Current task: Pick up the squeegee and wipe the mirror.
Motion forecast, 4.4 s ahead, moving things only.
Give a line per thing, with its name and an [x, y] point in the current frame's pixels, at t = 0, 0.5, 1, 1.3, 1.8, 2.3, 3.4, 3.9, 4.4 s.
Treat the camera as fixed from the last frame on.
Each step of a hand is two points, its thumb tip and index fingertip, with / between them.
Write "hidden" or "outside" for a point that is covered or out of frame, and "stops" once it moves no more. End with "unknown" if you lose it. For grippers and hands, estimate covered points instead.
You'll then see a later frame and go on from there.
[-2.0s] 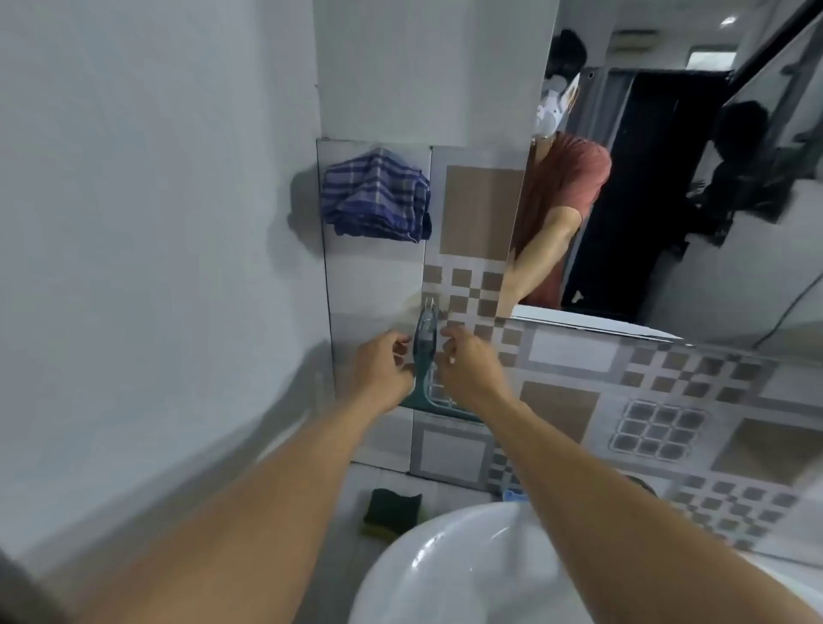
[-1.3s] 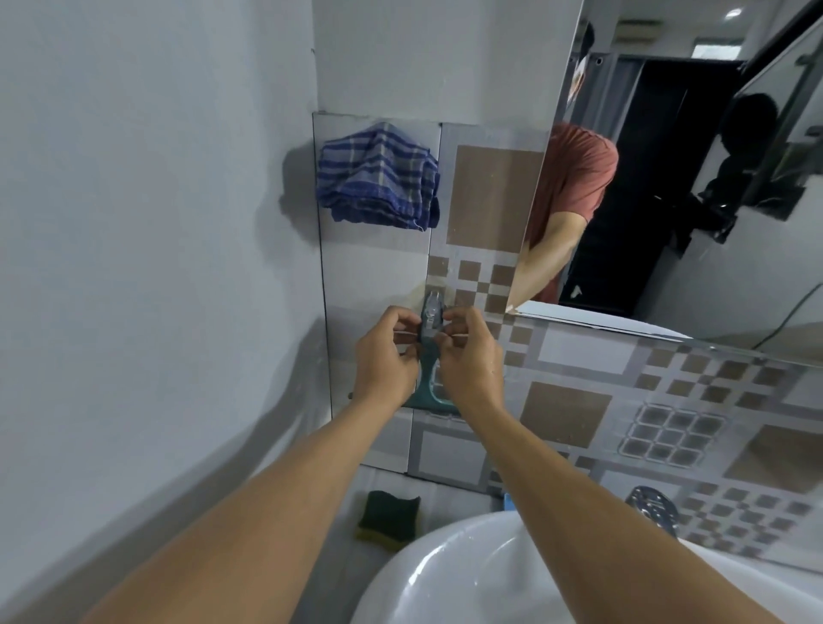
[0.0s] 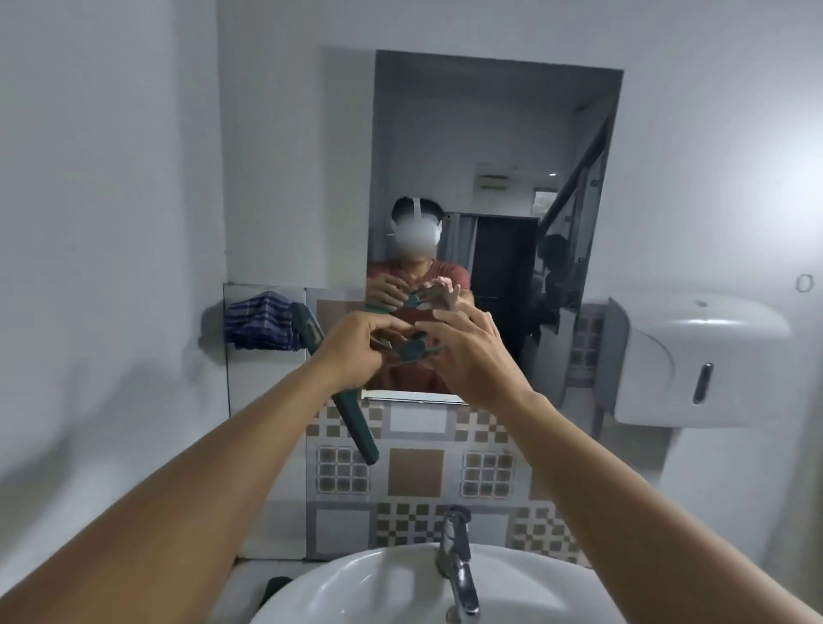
teal squeegee: [373, 364] [415, 308] [422, 213] [422, 176] [411, 146] [405, 142] [450, 131] [491, 134] [529, 131]
left hand: [395, 360]/[416, 333] [420, 310]/[435, 301] [430, 295]/[436, 282] [433, 331]/[428, 274] [422, 317]/[428, 260] [423, 311]/[428, 252] [419, 326]/[424, 264] stops
right hand: [424, 359]/[421, 324] [467, 322]/[473, 286] [457, 238]/[457, 207] [452, 192]/[448, 168] [446, 148]/[429, 130] [434, 135]/[426, 130] [483, 141]/[474, 126] [519, 156]/[522, 139] [554, 156]/[558, 145]

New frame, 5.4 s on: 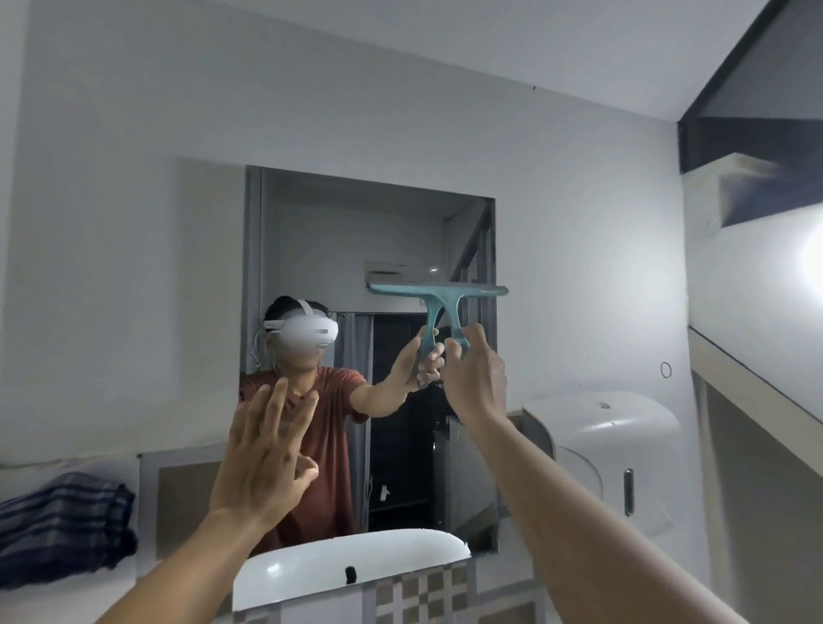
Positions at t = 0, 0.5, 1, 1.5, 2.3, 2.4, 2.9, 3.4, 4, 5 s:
teal squeegee: [451, 306] [390, 339] [331, 338] [359, 352] [446, 334] [451, 337] [457, 389] [388, 434] [333, 452] [437, 446]
left hand: [310, 481]/[307, 397] [286, 507]/[294, 429] [288, 511]/[294, 426] [296, 529]/[274, 435] [296, 405]/[300, 334] [298, 407]/[300, 337] [280, 388]/[293, 326] [258, 360]/[283, 314] [251, 364]/[280, 313] [286, 435]/[298, 365]
right hand: [454, 336]/[454, 335] [376, 358]/[386, 366] [331, 367]/[343, 356] [391, 372]/[389, 349] [481, 362]/[473, 348] [480, 368]/[474, 356] [455, 414]/[458, 418] [370, 456]/[379, 465] [330, 494]/[344, 464] [475, 474]/[469, 446]

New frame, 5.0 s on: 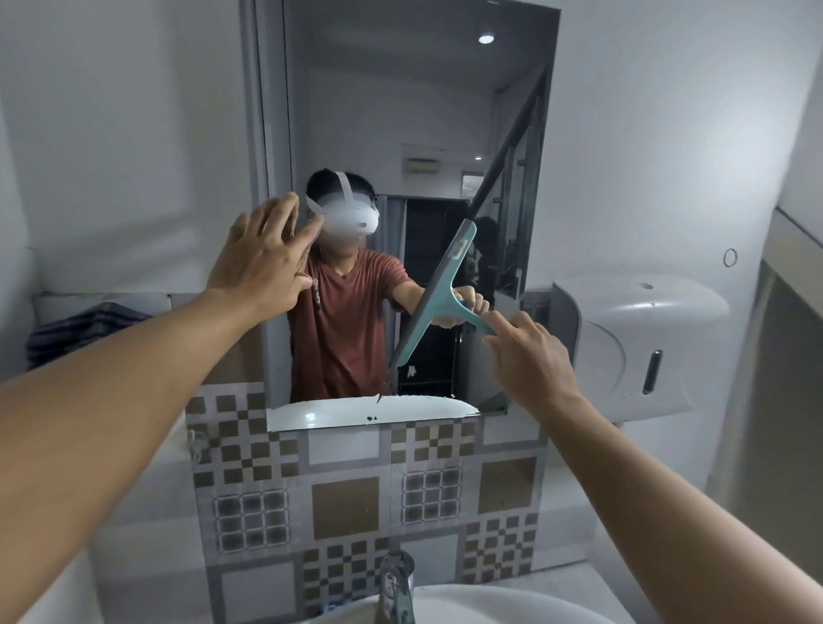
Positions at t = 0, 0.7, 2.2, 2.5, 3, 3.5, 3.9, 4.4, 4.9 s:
teal squeegee: [457, 310] [482, 351] [423, 362] [470, 362] [472, 389] [413, 415] [377, 407] [344, 405] [329, 432]
left hand: [305, 286]/[313, 215] [298, 290]/[308, 228] [292, 284]/[303, 221] [292, 287]/[303, 223] [292, 285]/[304, 223] [291, 288]/[296, 223] [292, 283]/[298, 218] [287, 276]/[296, 218] [291, 304]/[294, 243]
right hand: [492, 338]/[490, 312] [488, 385]/[486, 383] [451, 387]/[454, 376] [488, 395]/[492, 377] [464, 418]/[460, 426] [390, 419]/[370, 438] [347, 415]/[341, 419] [323, 436]/[314, 449] [331, 464]/[338, 449]

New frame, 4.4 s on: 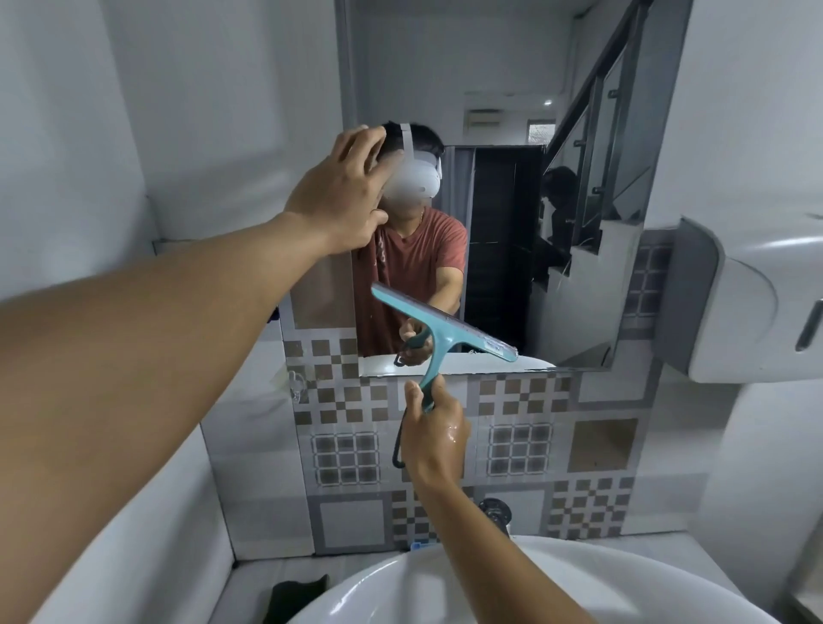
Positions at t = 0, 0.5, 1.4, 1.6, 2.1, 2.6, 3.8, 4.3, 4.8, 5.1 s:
teal squeegee: [438, 351] [422, 378] [426, 412] [426, 419] [435, 436] [469, 425] [428, 456] [306, 508] [273, 474] [279, 448]
left hand: [379, 216]/[387, 151] [383, 246]/[385, 179] [383, 252]/[386, 186] [380, 252]/[385, 188] [383, 262]/[386, 212] [460, 421]/[472, 394] [403, 387]/[405, 344] [306, 432]/[294, 390] [274, 427]/[273, 399] [281, 408]/[279, 382]
right hand: [418, 381]/[411, 393] [427, 409]/[431, 396] [432, 445]/[423, 437] [431, 451]/[421, 448] [437, 458]/[430, 465] [505, 454]/[507, 428] [436, 345]/[420, 278] [319, 406]/[310, 350] [288, 408]/[280, 372] [294, 393]/[287, 359]

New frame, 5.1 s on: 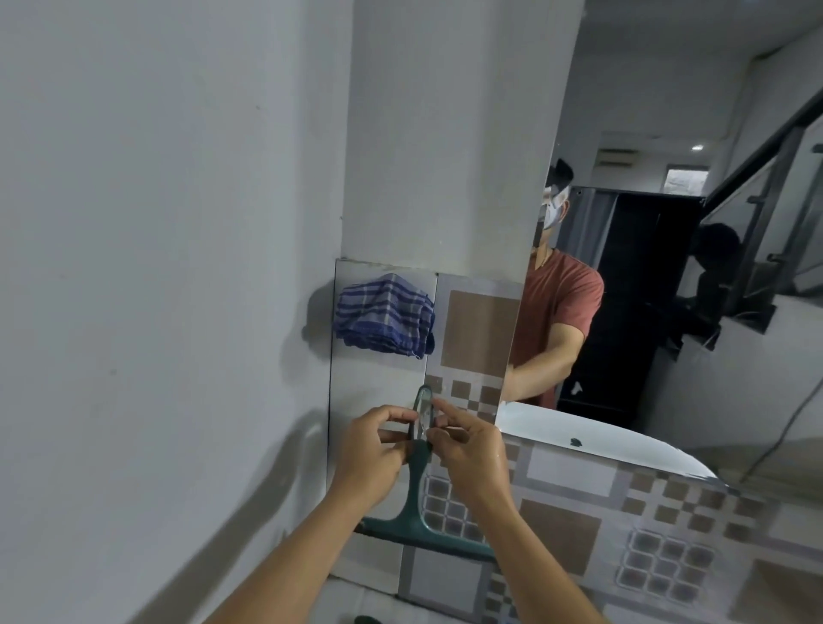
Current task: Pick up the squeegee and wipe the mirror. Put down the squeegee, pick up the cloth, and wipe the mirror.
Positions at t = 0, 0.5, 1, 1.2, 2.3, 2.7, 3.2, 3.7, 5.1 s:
blue plaid cloth: [385, 318] [385, 318] [385, 318] [385, 318] [398, 314] [404, 301] [489, 324] [740, 284] outside
left hand: [416, 444]/[420, 418] [413, 452]/[417, 426] [413, 469]/[420, 443] [409, 467]/[417, 442] [370, 294]/[374, 279] [383, 283]/[386, 265] [473, 299]/[473, 280] [712, 213]/[725, 201] [636, 317]/[631, 207]
right hand: [432, 433]/[432, 396] [435, 446]/[434, 409] [437, 465]/[433, 429] [442, 463]/[437, 426] [411, 301]/[414, 290] [428, 291]/[429, 277] [520, 316]/[539, 277] [783, 248]/[783, 225] [650, 9]/outside

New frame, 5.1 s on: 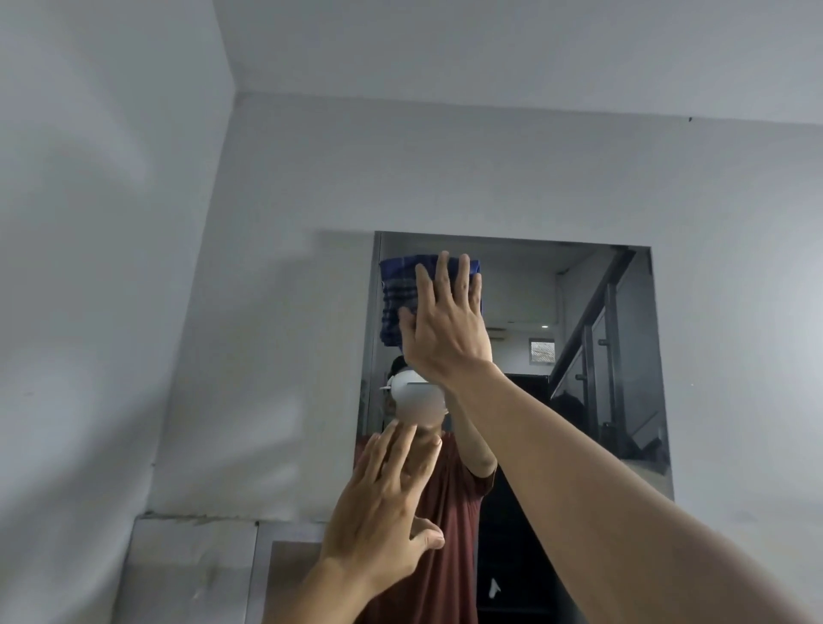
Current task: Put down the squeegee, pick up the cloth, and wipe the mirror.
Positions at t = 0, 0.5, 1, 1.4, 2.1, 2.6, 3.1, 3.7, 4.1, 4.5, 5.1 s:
blue plaid cloth: [424, 300] [416, 286] [469, 272] [551, 278] [610, 334] [559, 347] [427, 324] [431, 420] [513, 407] [589, 399] [618, 448]
left hand: [451, 554]/[430, 440] [448, 550]/[428, 439] [444, 545]/[428, 435] [447, 547]/[432, 435] [443, 543]/[430, 434] outside/[412, 525] outside/[410, 518] [395, 623]/[388, 514] [385, 620]/[390, 513] [418, 560]/[396, 495] [418, 478]/[415, 388]
right hand: [405, 306]/[426, 263] [390, 292]/[401, 249] [454, 272]/[465, 232] [537, 274]/[552, 235] [580, 338]/[617, 291] [530, 346]/[563, 307] [392, 328]/[406, 283] [408, 452]/[402, 399] [482, 424]/[489, 370] [570, 396]/[585, 355] [596, 447]/[624, 406]

